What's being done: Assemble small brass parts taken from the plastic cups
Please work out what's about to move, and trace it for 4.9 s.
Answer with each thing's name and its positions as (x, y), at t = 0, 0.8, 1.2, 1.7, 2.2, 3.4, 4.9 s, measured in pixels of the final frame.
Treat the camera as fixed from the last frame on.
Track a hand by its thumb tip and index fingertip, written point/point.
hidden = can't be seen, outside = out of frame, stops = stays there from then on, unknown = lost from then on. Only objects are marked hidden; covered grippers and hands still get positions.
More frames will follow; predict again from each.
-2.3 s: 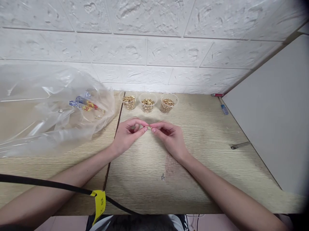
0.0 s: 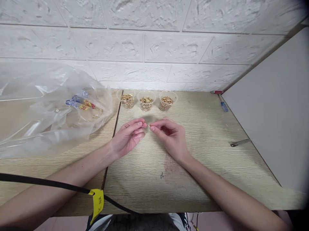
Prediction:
left hand: (145, 123)/(144, 121) (148, 126)/(147, 124) (146, 126)/(146, 125) (147, 129)/(148, 127) (148, 129)/(149, 128) (147, 130)/(146, 133) (97, 110)/(99, 111)
right hand: (151, 127)/(150, 126) (151, 127)/(150, 128) (149, 129)/(148, 130) (148, 129)/(149, 131) (148, 131)/(150, 133) (152, 128)/(149, 130) (154, 125)/(154, 127)

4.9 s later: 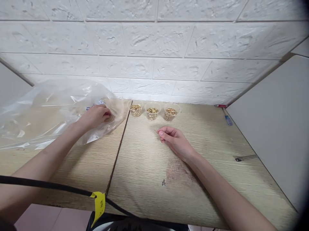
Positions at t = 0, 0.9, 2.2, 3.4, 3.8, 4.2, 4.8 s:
left hand: (110, 117)/(111, 118) (155, 133)/(153, 130) (154, 137)/(151, 139) (153, 138)/(155, 138) (154, 138)/(153, 137) (151, 133)/(150, 134) (151, 131)/(152, 134)
right hand: (158, 132)/(158, 135) (157, 134)/(155, 132) (156, 134)/(156, 137) (155, 136)/(157, 138) (154, 135)/(155, 137) (157, 132)/(156, 135) (153, 136)/(154, 140)

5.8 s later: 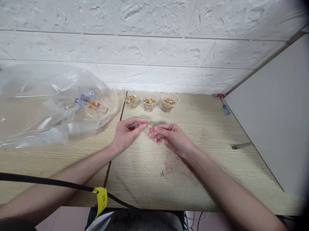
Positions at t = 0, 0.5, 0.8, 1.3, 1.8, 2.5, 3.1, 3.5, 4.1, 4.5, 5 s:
assembled brass pin: (150, 126) (138, 118) (101, 105) (105, 111) stops
assembled brass pin: (149, 127) (137, 119) (100, 110) stops
small brass sleeve: hidden hidden hidden hidden hidden hidden (172, 100) (154, 119) (154, 120) (158, 117) (155, 119)
small brass plunger: hidden hidden hidden hidden hidden hidden hidden hidden hidden (154, 105) (151, 123)
left hand: (147, 125)/(147, 122) (133, 117)/(134, 117) (96, 104)/(95, 101) (90, 101)/(96, 101) (125, 102)/(132, 105) unknown
right hand: (152, 128)/(150, 131) (151, 130)/(150, 133) (150, 130)/(149, 133) (151, 130)/(149, 132) (170, 100)/(168, 100) (169, 97)/(168, 99) (171, 95)/(171, 96) (153, 120)/(154, 118) (153, 121)/(154, 117) (159, 117)/(159, 116) (156, 119)/(157, 118)

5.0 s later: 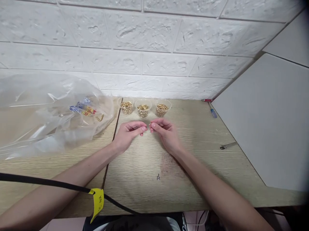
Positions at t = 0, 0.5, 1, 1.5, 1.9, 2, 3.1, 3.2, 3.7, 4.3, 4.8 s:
small brass sleeve: (150, 124) (147, 129) (147, 132) (147, 131) (147, 128) (147, 129) (148, 126) (149, 126) (148, 126) (149, 127) (146, 130)
small brass end piece: hidden hidden hidden hidden hidden hidden (128, 98) (131, 98) (143, 125) (145, 127) (143, 125)
left hand: (149, 128)/(147, 126) (147, 128)/(146, 128) (145, 130)/(147, 132) (146, 130)/(147, 130) (147, 130)/(145, 129) (147, 131)/(145, 131) (129, 99)/(130, 101) (131, 100)/(132, 102) (145, 123)/(143, 131) (149, 127)/(145, 127) (145, 126)/(142, 127)
right hand: (151, 124)/(151, 123) (148, 129)/(148, 131) (149, 131)/(147, 134) (145, 130)/(146, 132) (148, 128)/(147, 130) (147, 129)/(146, 130) (149, 127)/(149, 129) (149, 126)/(149, 127) (149, 127)/(149, 128) (151, 127)/(150, 128) (147, 130)/(147, 132)

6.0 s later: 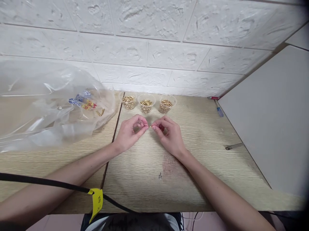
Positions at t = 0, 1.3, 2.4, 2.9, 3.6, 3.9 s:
left hand: (148, 127)/(146, 126) (147, 128)/(143, 131) (146, 126)/(145, 123) stops

